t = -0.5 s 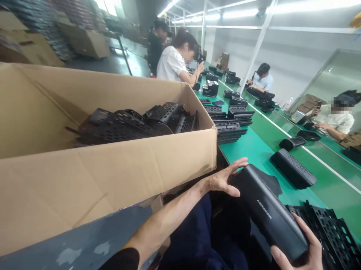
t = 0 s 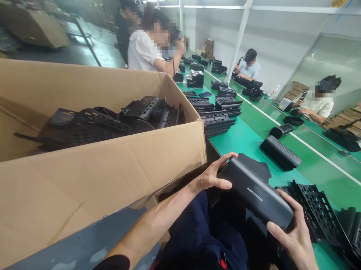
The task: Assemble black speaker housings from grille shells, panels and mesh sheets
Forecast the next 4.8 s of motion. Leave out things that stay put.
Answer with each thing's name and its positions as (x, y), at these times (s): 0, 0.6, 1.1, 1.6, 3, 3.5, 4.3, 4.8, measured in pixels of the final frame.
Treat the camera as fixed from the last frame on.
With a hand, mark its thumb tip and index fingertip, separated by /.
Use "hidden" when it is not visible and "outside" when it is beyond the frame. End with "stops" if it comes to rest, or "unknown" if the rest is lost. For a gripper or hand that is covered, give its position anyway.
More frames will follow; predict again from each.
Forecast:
black speaker housing: (257, 194) (230, 209) (228, 228) (225, 236) (223, 234) (323, 157) (332, 179) (332, 179)
black perforated grille panel: hidden hidden hidden (221, 252) (222, 238) (326, 157) (335, 177) (335, 177)
left hand: (230, 188)/(238, 158) (208, 208)/(214, 180) (209, 228)/(212, 198) (212, 222)/(211, 204) (204, 212)/(211, 189) (219, 202)/(219, 202) (239, 182)/(242, 183) (238, 166)/(242, 163)
right hand: (272, 218)/(281, 193) (235, 227)/(240, 188) (244, 250)/(254, 220) (245, 245)/(247, 230) (254, 263)/(251, 229) (336, 163)/(333, 167) (261, 180)/(262, 180) (262, 177)/(262, 179)

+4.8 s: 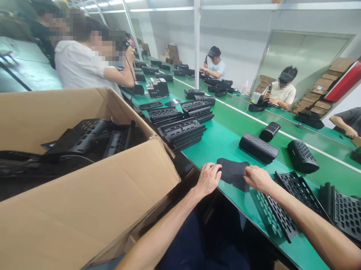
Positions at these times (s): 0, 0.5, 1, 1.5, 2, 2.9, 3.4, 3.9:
black perforated grille panel: (276, 215) (276, 215) (276, 215) (276, 215) (272, 211) outside outside outside
black mesh sheet: (234, 173) (239, 171) (278, 193) (281, 207) (276, 203) (256, 264) outside outside
left hand: (219, 172)/(223, 168) (223, 171)/(224, 170) (254, 176)/(251, 180) (266, 188)/(260, 185) (263, 187)/(258, 185) (215, 269)/outside (210, 256)/(213, 253) (215, 258)/(217, 256)
right hand: (246, 177)/(246, 178) (259, 176)/(260, 178) (283, 193)/(284, 192) (294, 227)/(292, 224) (282, 217)/(280, 221) (266, 254)/(267, 267) outside (244, 259)/(241, 257)

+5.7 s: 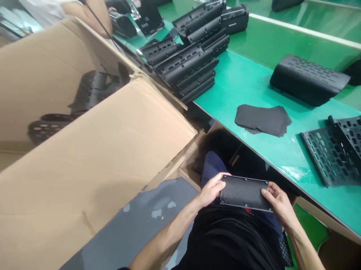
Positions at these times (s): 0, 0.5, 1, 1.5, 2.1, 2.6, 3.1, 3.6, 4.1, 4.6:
black perforated grille panel: (245, 193) (246, 193) (247, 195) (246, 195) (245, 194) (245, 194) (246, 193) (246, 193) (258, 183) (255, 181)
black mesh sheet: (245, 193) (246, 193) (247, 195) (246, 195) (245, 194) (245, 194) (246, 193) (246, 193) (258, 183) (255, 181)
left hand: (227, 183)/(230, 177) (228, 192)/(232, 173) (227, 195)/(232, 173) (225, 197)/(232, 172) (226, 192)/(232, 170) (225, 194)/(232, 170) unknown
right hand: (262, 188)/(262, 187) (265, 191)/(265, 188) (267, 192)/(267, 189) (267, 194)/(266, 188) (265, 196)/(265, 188) (265, 198)/(265, 185) (268, 192)/(267, 187) (269, 193)/(267, 187) (286, 186)/(288, 186) (288, 186)/(288, 185)

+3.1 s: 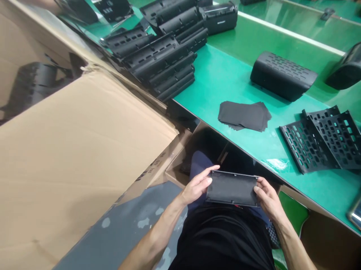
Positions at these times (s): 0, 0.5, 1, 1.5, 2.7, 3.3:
black perforated grille panel: (234, 188) (233, 189) (243, 178) (240, 177) (225, 169) (225, 168)
black mesh sheet: (234, 188) (233, 189) (243, 178) (240, 177) (224, 167) (224, 166)
right hand: (254, 185)/(253, 180) (254, 186)/(253, 181) (268, 178)/(271, 178) (270, 177)/(271, 176) (234, 194)/(222, 177) (233, 191)/(223, 175)

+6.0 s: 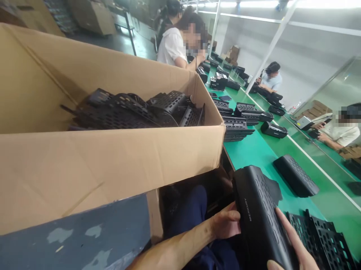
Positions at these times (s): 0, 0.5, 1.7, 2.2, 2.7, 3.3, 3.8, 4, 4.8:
black speaker housing: (262, 218) (266, 222) (282, 222) (284, 230) (249, 212) (231, 242) (234, 244) (234, 244) (221, 255)
black perforated grille panel: (240, 218) (249, 228) hidden hidden hidden (222, 258) (225, 260) (226, 260) (219, 256)
left hand: (241, 219)/(257, 202) (244, 214)/(258, 204) (262, 210)/(271, 192) (256, 212)/(272, 177) (230, 207)/(244, 214) (207, 234)/(214, 206) (214, 228)/(218, 207) (214, 234)/(219, 207) (211, 223)/(210, 221)

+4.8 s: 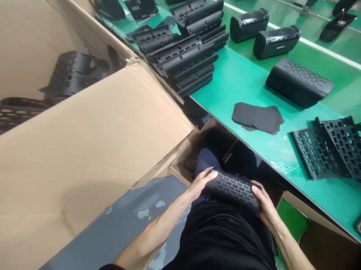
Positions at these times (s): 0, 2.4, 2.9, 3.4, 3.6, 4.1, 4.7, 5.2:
black speaker housing: (232, 191) outside stops
black perforated grille panel: (232, 191) outside stops
black mesh sheet: (258, 118) (258, 118) (256, 117) (290, 134) (291, 156) (334, 158) (325, 165) (291, 184)
black perforated grille panel: (312, 154) (312, 154) (312, 154) (312, 154) (312, 154) (319, 164) (313, 167) (287, 181)
left hand: (216, 173)/(218, 170) (312, 196)/(338, 176) (244, 124)/(246, 119) (261, 126)/(263, 117) (284, 156)/(291, 141) (310, 147)/(320, 145) (314, 139)/(301, 139) (274, 172)/(271, 154)
right hand: (253, 186)/(251, 182) (327, 92)/(328, 96) (268, 117)/(268, 121) (291, 137)/(294, 139) (299, 166)/(299, 169) (331, 171)/(329, 169) (348, 176)/(340, 175) (306, 184)/(301, 173)

